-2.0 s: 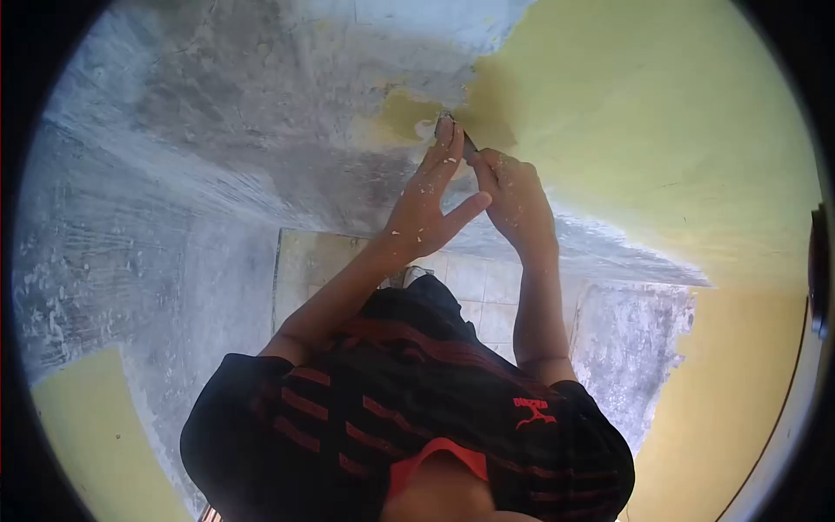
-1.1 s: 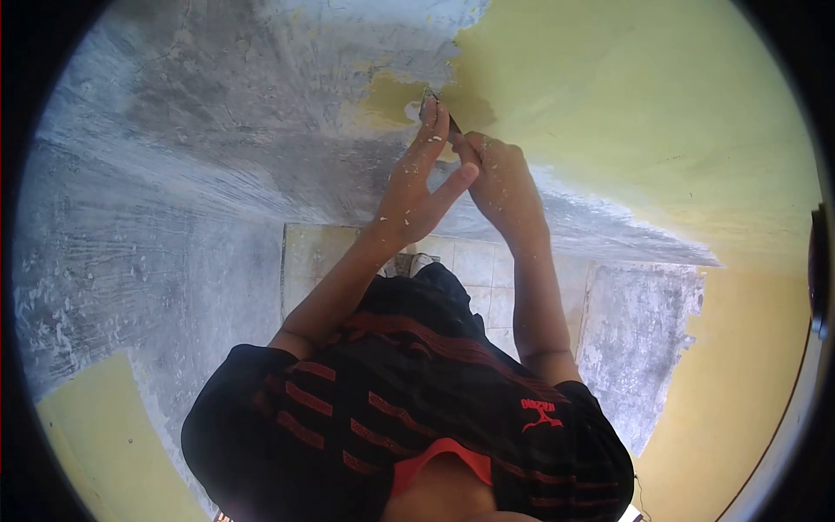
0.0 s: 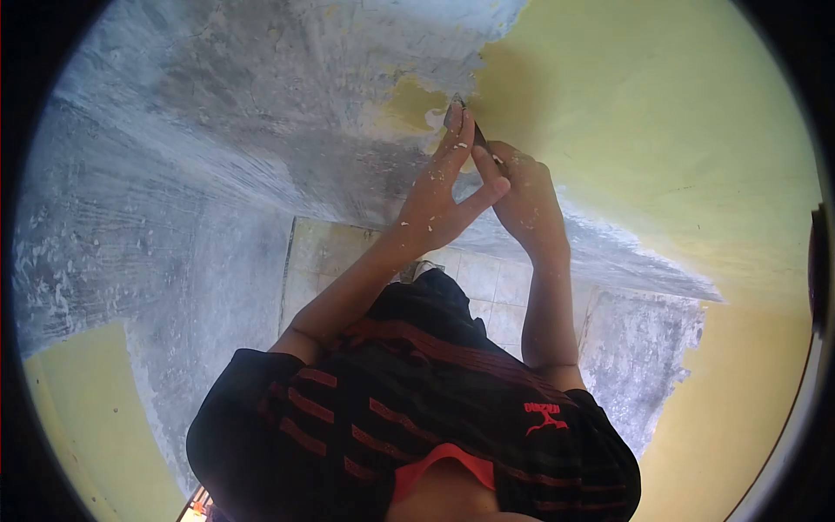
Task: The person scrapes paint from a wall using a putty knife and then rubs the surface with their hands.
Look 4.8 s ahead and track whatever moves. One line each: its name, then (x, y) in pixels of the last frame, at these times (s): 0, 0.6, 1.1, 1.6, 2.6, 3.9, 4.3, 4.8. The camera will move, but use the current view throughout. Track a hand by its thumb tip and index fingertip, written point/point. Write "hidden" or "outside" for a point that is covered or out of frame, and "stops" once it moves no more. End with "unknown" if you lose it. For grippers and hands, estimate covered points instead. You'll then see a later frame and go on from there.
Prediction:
metal putty knife: (476, 133) (473, 138) (464, 137) (420, 123) (422, 124) (435, 129) (414, 125) (422, 130)
left hand: (497, 179)/(466, 112) (489, 183)/(465, 119) (485, 180)/(447, 117) (458, 160)/(411, 101) (453, 168)/(413, 100) (465, 174)/(429, 107) (446, 159)/(407, 103) (457, 167)/(415, 107)
right hand: (483, 153)/(481, 155) (483, 151)/(481, 150) (471, 155)/(471, 160) (430, 139)/(431, 140) (429, 141)/(430, 147) (441, 148)/(443, 152) (418, 145)/(424, 155) (427, 143)/(425, 156)

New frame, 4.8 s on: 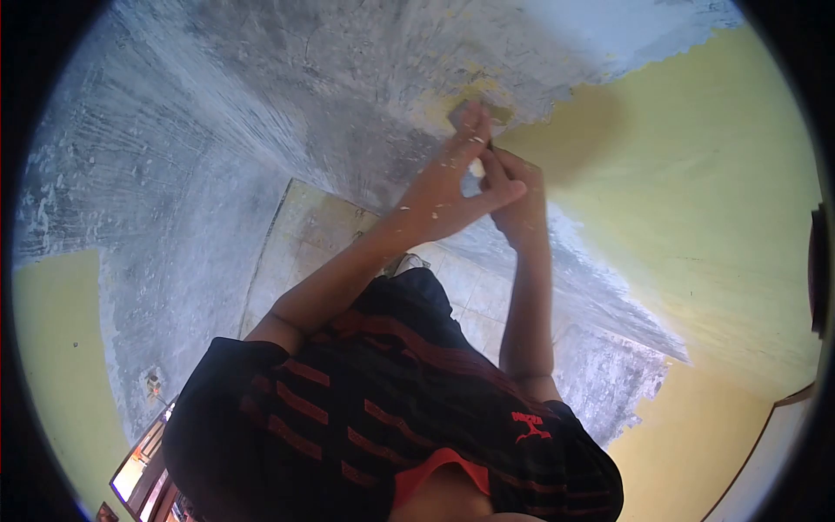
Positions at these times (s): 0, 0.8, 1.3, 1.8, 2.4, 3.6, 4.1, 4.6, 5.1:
metal putty knife: (484, 138) (488, 144) (478, 134) (488, 142) (483, 147) (521, 167) (515, 166) (511, 159) (506, 147)
right hand: (485, 153)/(476, 164) (487, 164)/(482, 172) (482, 153)/(477, 160) (487, 158)/(489, 170) (478, 162)/(471, 173) (524, 184)/(514, 177) (519, 180)/(511, 174) (513, 179)/(499, 171) (511, 163)/(498, 164)

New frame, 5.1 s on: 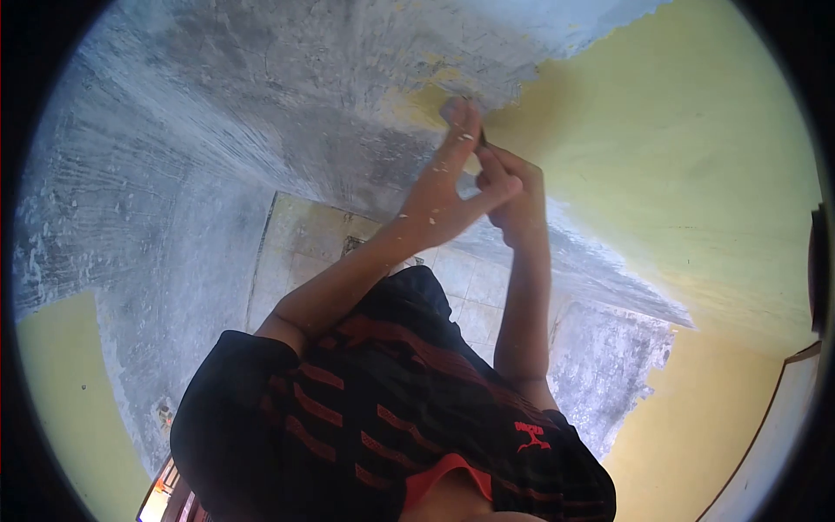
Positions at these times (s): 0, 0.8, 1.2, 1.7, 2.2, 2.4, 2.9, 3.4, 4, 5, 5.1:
metal putty knife: (478, 136) (480, 144) (491, 163) (480, 157) (488, 162) (471, 154) (487, 162) (488, 174) (485, 156) (489, 150) (481, 152)
left hand: (513, 185)/(483, 112) (501, 184)/(478, 110) (517, 209)/(486, 133) (505, 202)/(477, 127) (506, 210)/(484, 136) (498, 201)/(468, 126) (510, 217)/(486, 134) (508, 212)/(487, 143) (503, 205)/(475, 130) (510, 193)/(480, 128) (502, 188)/(472, 126)
right hand: (485, 152)/(472, 154) (482, 167)/(473, 157) (491, 178)/(479, 187) (484, 171)/(478, 191) (491, 174)/(486, 195) (472, 169)/(466, 184) (487, 174)/(480, 197) (483, 194)/(474, 183) (488, 175)/(482, 164) (487, 165)/(478, 183) (490, 169)/(483, 188)

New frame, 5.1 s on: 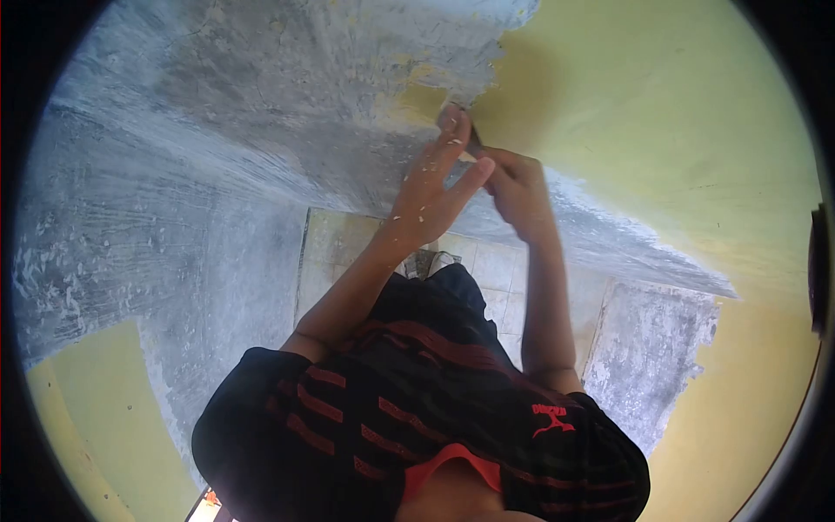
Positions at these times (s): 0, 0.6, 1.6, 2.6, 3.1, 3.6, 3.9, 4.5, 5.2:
metal putty knife: (472, 140) (476, 143) (474, 142) (461, 134) (452, 127) (441, 128) (451, 129) (457, 133) (451, 129)
left hand: (496, 171)/(460, 115) (498, 173)/(463, 119) (495, 186)/(460, 121) (483, 174)/(447, 115) (488, 177)/(437, 111) (473, 159)/(426, 107) (475, 160)/(436, 108) (481, 166)/(439, 113) (476, 177)/(437, 111)
right hand: (485, 155)/(482, 175) (487, 158)/(478, 173) (482, 158)/(477, 179) (470, 143)/(467, 166) (463, 137)/(461, 156) (456, 133)/(453, 159) (464, 135)/(463, 161) (468, 137)/(473, 172) (462, 134)/(466, 169)

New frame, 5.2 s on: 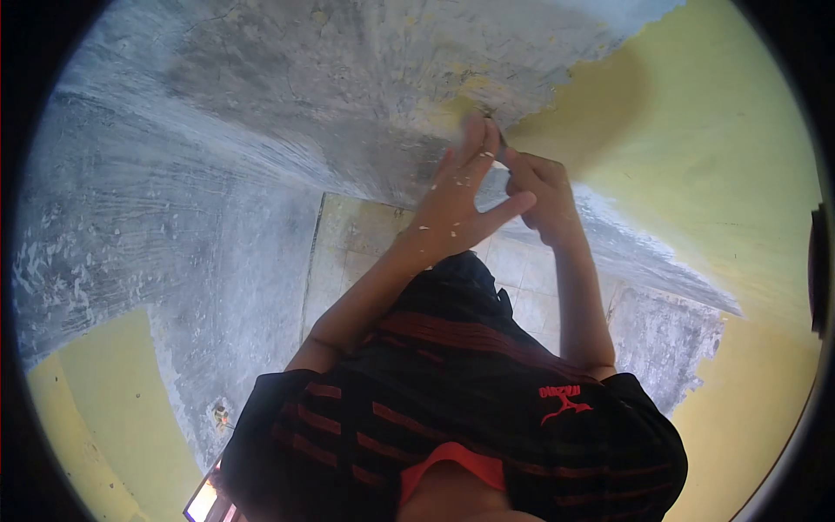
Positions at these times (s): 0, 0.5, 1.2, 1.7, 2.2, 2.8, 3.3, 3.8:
metal putty knife: (500, 146) (489, 138) (510, 138) (480, 123) (524, 140) (467, 105) (483, 130) (477, 199)
left hand: (523, 200)/(487, 125) (518, 197)/(471, 115) (538, 205)/(494, 113) (527, 188)/(475, 98) (551, 208)/(514, 111) (505, 156)/(452, 72) (522, 188)/(481, 101) (481, 246)/(464, 186)
right hand: (510, 151)/(511, 188) (498, 150)/(497, 181) (520, 152)/(520, 187) (497, 140)/(498, 172) (531, 154)/(520, 177) (478, 126)/(465, 141) (468, 157)/(459, 167) (477, 209)/(482, 226)

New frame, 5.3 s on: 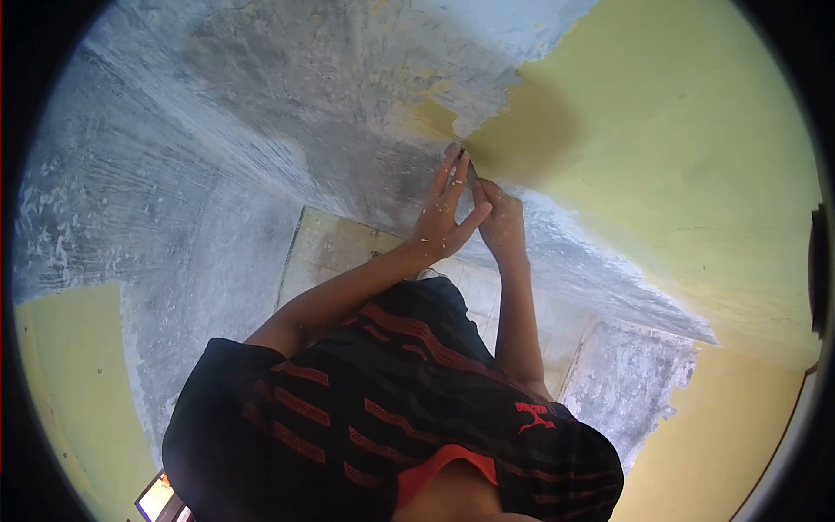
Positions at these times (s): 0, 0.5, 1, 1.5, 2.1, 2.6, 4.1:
left hand: (487, 210)/(465, 155) (477, 203)/(456, 159) (486, 190)/(454, 149) (495, 181)/(466, 149) (497, 182)/(464, 147) (496, 184)/(467, 149) (501, 192)/(462, 143)

